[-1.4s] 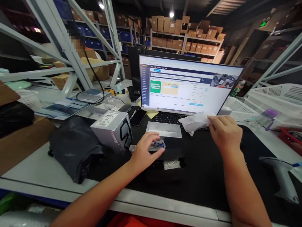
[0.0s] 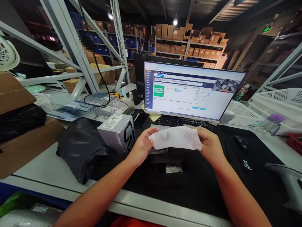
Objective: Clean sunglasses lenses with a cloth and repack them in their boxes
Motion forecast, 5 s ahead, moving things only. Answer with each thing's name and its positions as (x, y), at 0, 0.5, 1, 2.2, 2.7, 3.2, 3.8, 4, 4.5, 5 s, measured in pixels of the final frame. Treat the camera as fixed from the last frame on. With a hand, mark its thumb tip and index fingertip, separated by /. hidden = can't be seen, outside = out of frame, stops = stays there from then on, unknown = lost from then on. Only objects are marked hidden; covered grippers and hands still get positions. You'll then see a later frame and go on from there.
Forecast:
white translucent protective sleeve: (176, 138) (170, 138) (165, 144) (163, 145) stops
clear-lens glasses with black arms: (188, 139) (193, 135) hidden (165, 135) (167, 139) (166, 130) (172, 134) (175, 148) (174, 136) (172, 142)
left hand: (155, 141)/(157, 130) (146, 132)/(150, 130) (151, 152)/(156, 157) (155, 138)/(155, 133) (154, 141)/(154, 142) (146, 135)/(150, 138) (144, 144)/(150, 147) (149, 148)/(155, 148) (155, 144)/(158, 140) (170, 154)/(172, 133)
right hand: (190, 137)/(187, 137) (195, 136)/(192, 133) unknown

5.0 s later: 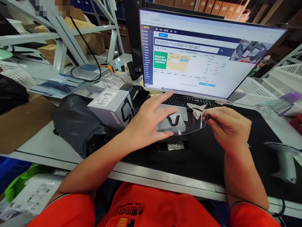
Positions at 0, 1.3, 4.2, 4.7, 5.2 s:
clear-lens glasses with black arms: (177, 122) (189, 107) (198, 120) (216, 133) (240, 145)
small clear spray bottle: hidden hidden outside outside (288, 188)
left hand: (174, 135)/(178, 112) (178, 114)/(177, 109) (198, 116)/(205, 121) (216, 125)/(223, 136) (229, 133)/(242, 149)
right hand: (207, 117)/(201, 115) (179, 170)/(167, 147) outside outside (272, 184)/(278, 163)

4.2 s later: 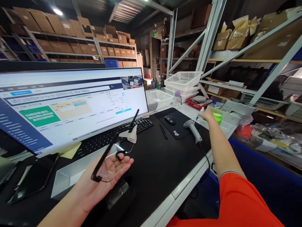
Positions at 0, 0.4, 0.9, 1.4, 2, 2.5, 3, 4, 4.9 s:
clear-lens glasses with black arms: (115, 158) (136, 156) (156, 152) (159, 159) (157, 142) (162, 138) (159, 138) (152, 139) (125, 140)
small clear spray bottle: (201, 114) (200, 110) (187, 159) (174, 164) (184, 178) (180, 158) (175, 172) hidden (213, 123)
left hand: (115, 153)/(121, 154) (134, 149)/(142, 155) (147, 147)/(156, 156) (150, 149)/(160, 162) (159, 130)/(156, 140) (167, 152)/(159, 148) (167, 150)/(159, 148) (157, 153)/(150, 148) (129, 152)/(124, 143)
right hand: (199, 108)/(202, 108) (198, 108)/(200, 108) (184, 163)/(175, 148) (172, 170)/(163, 155) (188, 188)/(172, 173) (175, 160)/(174, 145) (173, 172)/(166, 161) unknown

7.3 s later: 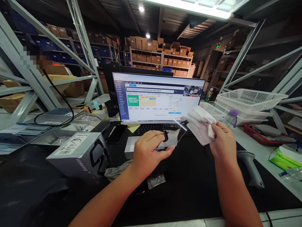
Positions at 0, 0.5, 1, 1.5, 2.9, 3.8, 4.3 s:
clear-lens glasses with black arms: (176, 134) (172, 133) (178, 136) (184, 140) (183, 144) (181, 145) (180, 143)
white cleaning tissue: (201, 125) (171, 135) (174, 139) (183, 138) (191, 137) (183, 136) (190, 143)
left hand: (171, 143)/(167, 141) (173, 142)/(164, 140) (175, 148)/(168, 145) (181, 155)/(173, 151) (180, 154)/(171, 154) (180, 155)/(172, 153) (175, 149)/(168, 151)
right hand: (207, 124)/(202, 120) (177, 147)/(166, 139) (175, 150)/(171, 148) (182, 141)/(189, 137) (192, 140)/(194, 136) (186, 139)/(187, 135) (188, 142)/(191, 138)

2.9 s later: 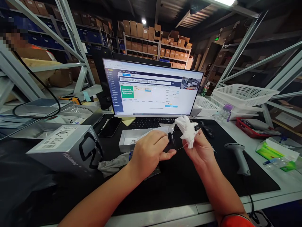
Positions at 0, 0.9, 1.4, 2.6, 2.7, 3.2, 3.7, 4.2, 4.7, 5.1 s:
clear-lens glasses with black arms: (179, 137) (177, 138) (176, 136) (176, 135) (178, 135) (177, 135) (172, 129) (168, 123) (170, 130) (169, 127)
white cleaning tissue: (187, 130) (180, 129) (185, 136) (184, 122) (185, 120) (186, 123) (174, 129) (187, 126) (179, 131) (173, 134)
left hand: (175, 147)/(166, 147) (176, 148)/(167, 146) (171, 143)/(163, 144) (174, 144)/(168, 143) (174, 145)/(168, 144) (174, 145)/(168, 144) (174, 146)/(169, 142) (166, 135)/(160, 131) (169, 138)/(162, 140) (166, 135)/(160, 136)
right hand: (189, 133)/(190, 129) (182, 132)/(184, 128) (184, 136)/(187, 131) (183, 131)/(179, 129) (186, 127)/(184, 125) (187, 126)/(184, 123) (174, 141)/(167, 135) (190, 123)/(191, 120) (181, 129)/(177, 125) (177, 140)/(180, 130)

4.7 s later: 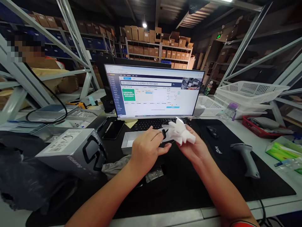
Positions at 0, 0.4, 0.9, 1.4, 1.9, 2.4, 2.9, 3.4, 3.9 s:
clear-lens glasses with black arms: (170, 131) (169, 128) (172, 129) (173, 131) (176, 131) (177, 132) (171, 129) (169, 131) (179, 141)
white cleaning tissue: (179, 132) (173, 136) (174, 136) (181, 131) (183, 132) (184, 133) (172, 134) (190, 138) (197, 131)
left hand: (169, 139)/(162, 141) (166, 137)/(161, 137) (170, 142)/(165, 139) (172, 144)/(165, 141) (173, 145)/(167, 143) (172, 145)/(167, 143) (169, 141)/(163, 139) (162, 138)/(158, 134) (165, 151)/(167, 146)
right hand: (181, 130)/(178, 126) (176, 142)/(181, 131) (172, 137)/(184, 142) (184, 130)/(193, 140) (188, 127)/(197, 136) (185, 132)/(195, 140) (165, 141)/(178, 148) (188, 143)/(203, 141) (196, 135)/(204, 135)

